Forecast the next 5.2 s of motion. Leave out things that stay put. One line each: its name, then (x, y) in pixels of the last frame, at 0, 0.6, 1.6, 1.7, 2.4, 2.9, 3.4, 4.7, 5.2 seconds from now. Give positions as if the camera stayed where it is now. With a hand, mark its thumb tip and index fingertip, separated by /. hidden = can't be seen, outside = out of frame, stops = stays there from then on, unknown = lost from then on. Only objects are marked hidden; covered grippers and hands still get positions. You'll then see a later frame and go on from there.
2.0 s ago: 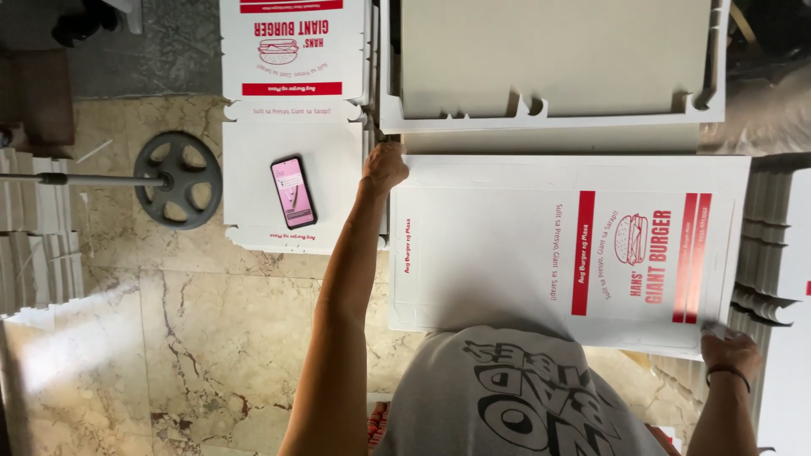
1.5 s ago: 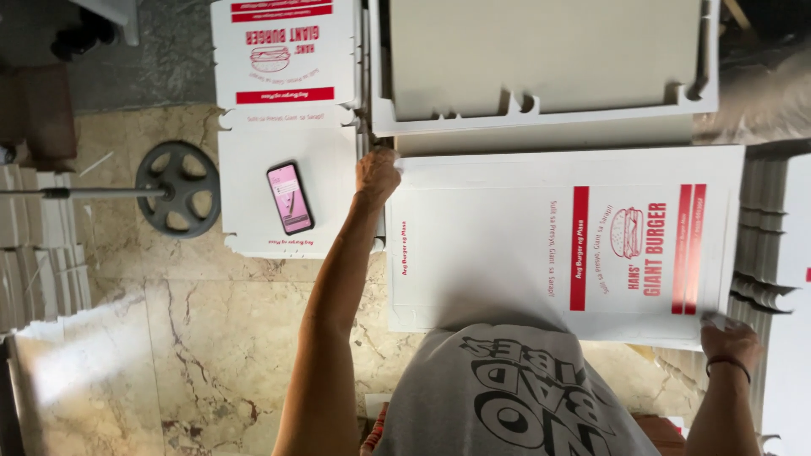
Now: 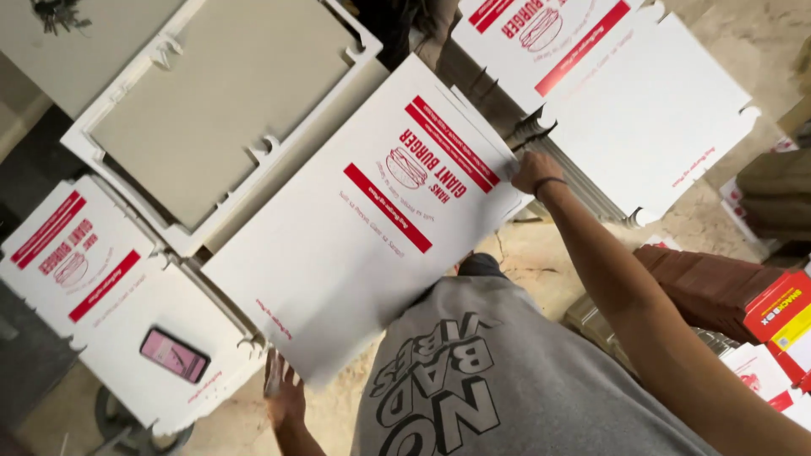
bunch of white Giant Burger box sheets: (367, 228) (370, 218) (353, 235) (355, 232) (383, 257) (380, 251) (376, 246) (377, 233) (380, 229)
left hand: (279, 365)/(273, 346) (290, 349)/(285, 354) (328, 340)/(338, 327) (318, 349)/(327, 334) (331, 399)/(317, 395) (353, 304)/(314, 326) (488, 207)/(434, 170) (496, 216)/(470, 181) (495, 258)/(483, 238)
right hand: (520, 179)/(522, 173) (505, 176)/(515, 164) (513, 190)/(475, 197) (497, 179)/(476, 191) (520, 221)/(518, 218) (511, 208)/(506, 208) (526, 213)/(537, 221) (523, 214)/(539, 227) (496, 235)/(501, 224)

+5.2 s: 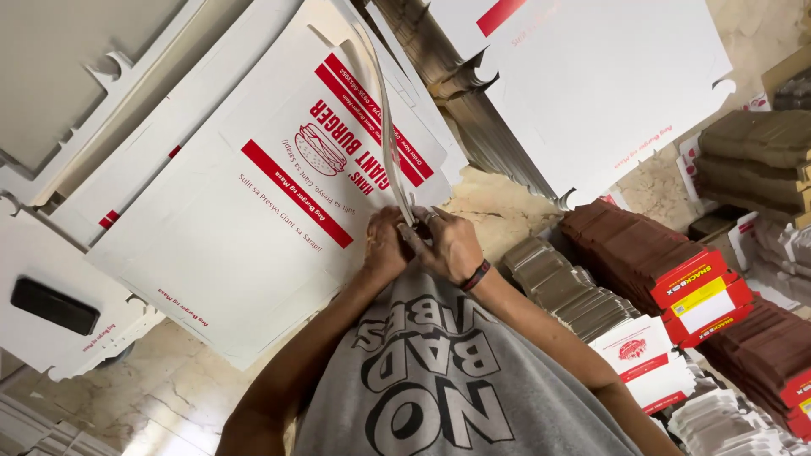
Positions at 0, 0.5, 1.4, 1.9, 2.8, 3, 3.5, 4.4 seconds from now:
bunch of white Giant Burger box sheets: (272, 206) (266, 201) (282, 216) (270, 230) (281, 233) (277, 229) (264, 225) (224, 309)
left hand: (416, 237)/(405, 213) (379, 241)/(376, 236) (286, 284)/(296, 289) (236, 308)/(236, 315) (335, 275)/(339, 272) (308, 275)/(320, 297) (307, 244)/(317, 259) (327, 397)/(323, 373)
right hand: (401, 234)/(412, 218) (471, 196)/(475, 177) (454, 181)/(449, 193) (442, 219)/(437, 233) (431, 147)/(429, 171) (422, 152)/(430, 157) (445, 184)/(443, 170) (446, 183)/(453, 176)

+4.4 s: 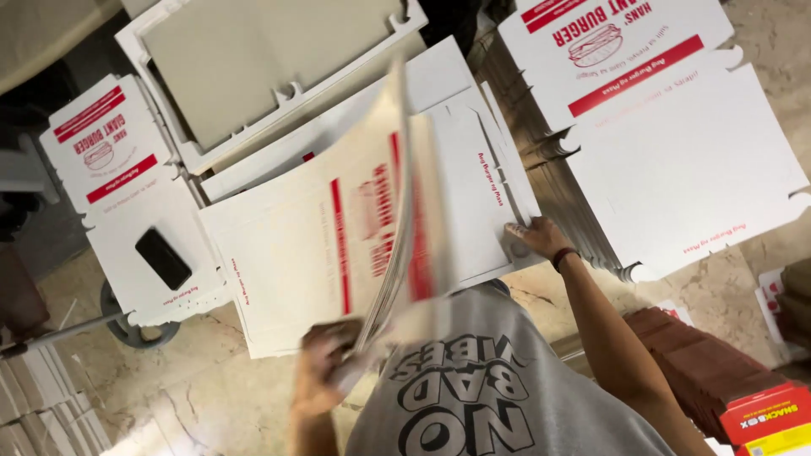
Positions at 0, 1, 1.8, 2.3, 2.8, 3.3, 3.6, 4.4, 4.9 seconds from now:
bunch of white Giant Burger box sheets: (323, 247) (388, 266) (356, 280) (358, 278) (384, 200) (379, 223) (384, 225) (374, 182) (375, 182)
second bunch of white Giant Burger box sheets: (323, 133) (323, 133) (323, 133) (323, 133) (323, 133) (323, 133) (323, 133) (354, 186) (356, 179)
left hand: (378, 351)/(381, 329) (267, 318)/(262, 303) (342, 348)/(365, 333) (373, 340)/(353, 334) (247, 264)/(223, 234) (366, 157)/(357, 125) (365, 158)/(357, 137) (325, 103)/(331, 93) (276, 138)/(277, 126)
right hand: (509, 228)/(516, 226) (520, 252)/(526, 257) (467, 213)/(498, 203) (302, 246)/(316, 227) (527, 248)/(517, 237) (427, 265)/(439, 284) (451, 271)/(460, 279) (461, 242)/(460, 238) (439, 231)/(438, 240)

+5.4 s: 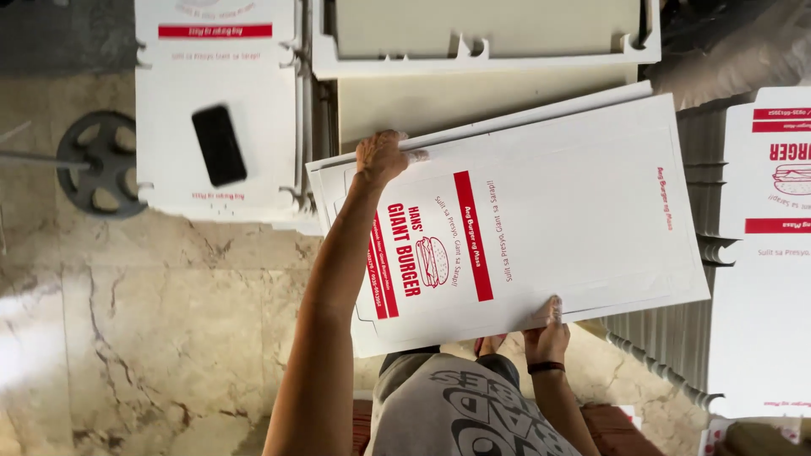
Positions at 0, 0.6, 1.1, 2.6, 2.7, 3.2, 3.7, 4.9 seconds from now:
bunch of white Giant Burger box sheets: (507, 225) (515, 290) (512, 309) (543, 291) (551, 282) (470, 216) (466, 209) (500, 208)
second bunch of white Giant Burger box sheets: (494, 218) (503, 271) (505, 289) hidden hidden hidden hidden hidden
left hand: (411, 151)/(407, 141) (365, 282)/(363, 257) (390, 396)/(387, 379) (560, 416)/(572, 396) (487, 378)/(504, 355) (361, 314)/(329, 326) (327, 294)/(317, 277) (306, 265)/(313, 263)
right hand: (556, 299)/(547, 308) (595, 330)/(591, 324) (602, 292)/(603, 287) (668, 351)/(695, 311) (682, 326)/(686, 301) (645, 214)/(655, 193) (669, 254)/(670, 247) (734, 301)/(708, 302)

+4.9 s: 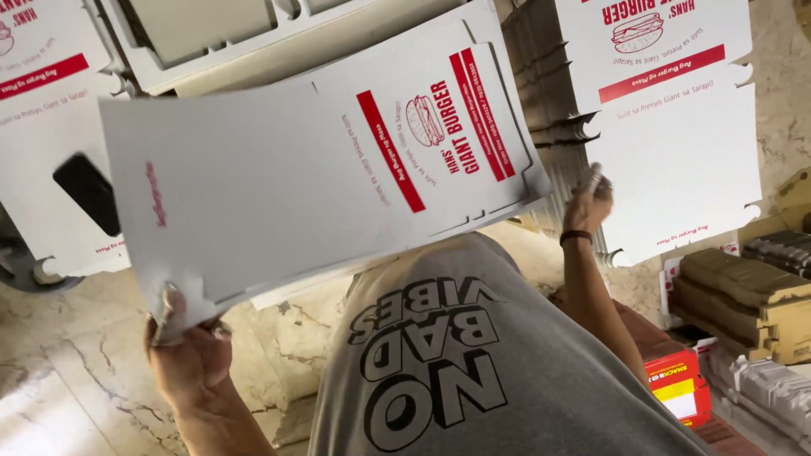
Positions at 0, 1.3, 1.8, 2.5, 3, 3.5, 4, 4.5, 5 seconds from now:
bunch of white Giant Burger box sheets: (348, 165) (314, 136) (366, 163) (362, 155) (360, 160) (361, 172) (370, 194) stops
left hand: (171, 290)/(180, 285) (207, 297)/(160, 282) (260, 287)/(236, 276) (261, 287)/(232, 275) (261, 283)/(262, 277) (268, 296)/(273, 289) (326, 265)/(276, 258) (482, 198)/(481, 134) (425, 109)/(418, 74)
right hand: (598, 166)/(585, 174) (567, 174)/(570, 144) (515, 185)/(529, 177) (524, 184)/(539, 184) (534, 175)/(540, 176) (544, 203)/(551, 206) (542, 219)/(538, 224) (539, 227)/(542, 248) (516, 73)/(522, 94)

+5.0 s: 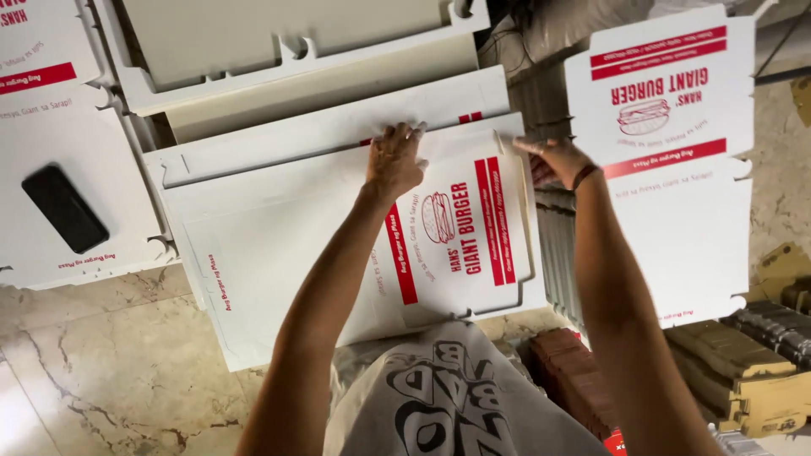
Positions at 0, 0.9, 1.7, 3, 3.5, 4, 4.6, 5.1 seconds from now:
bunch of white Giant Burger box sheets: (361, 241) (367, 235) (372, 224) (371, 220) (377, 229) (384, 236) (367, 235) (376, 239)
left hand: (429, 165)/(426, 130) (433, 227)/(454, 186) (383, 305)/(423, 296) (392, 292)/(434, 262) (370, 301)/(402, 264) (290, 323)/(318, 287) (293, 297)/(308, 295) (346, 184)/(338, 135)
right hand: (525, 144)/(529, 164) (532, 92)/(534, 116) (423, 304)/(422, 310) (411, 297)/(405, 316) (397, 306)/(393, 329) (399, 330)/(399, 321) (261, 347)/(270, 347) (312, 327)/(309, 331)

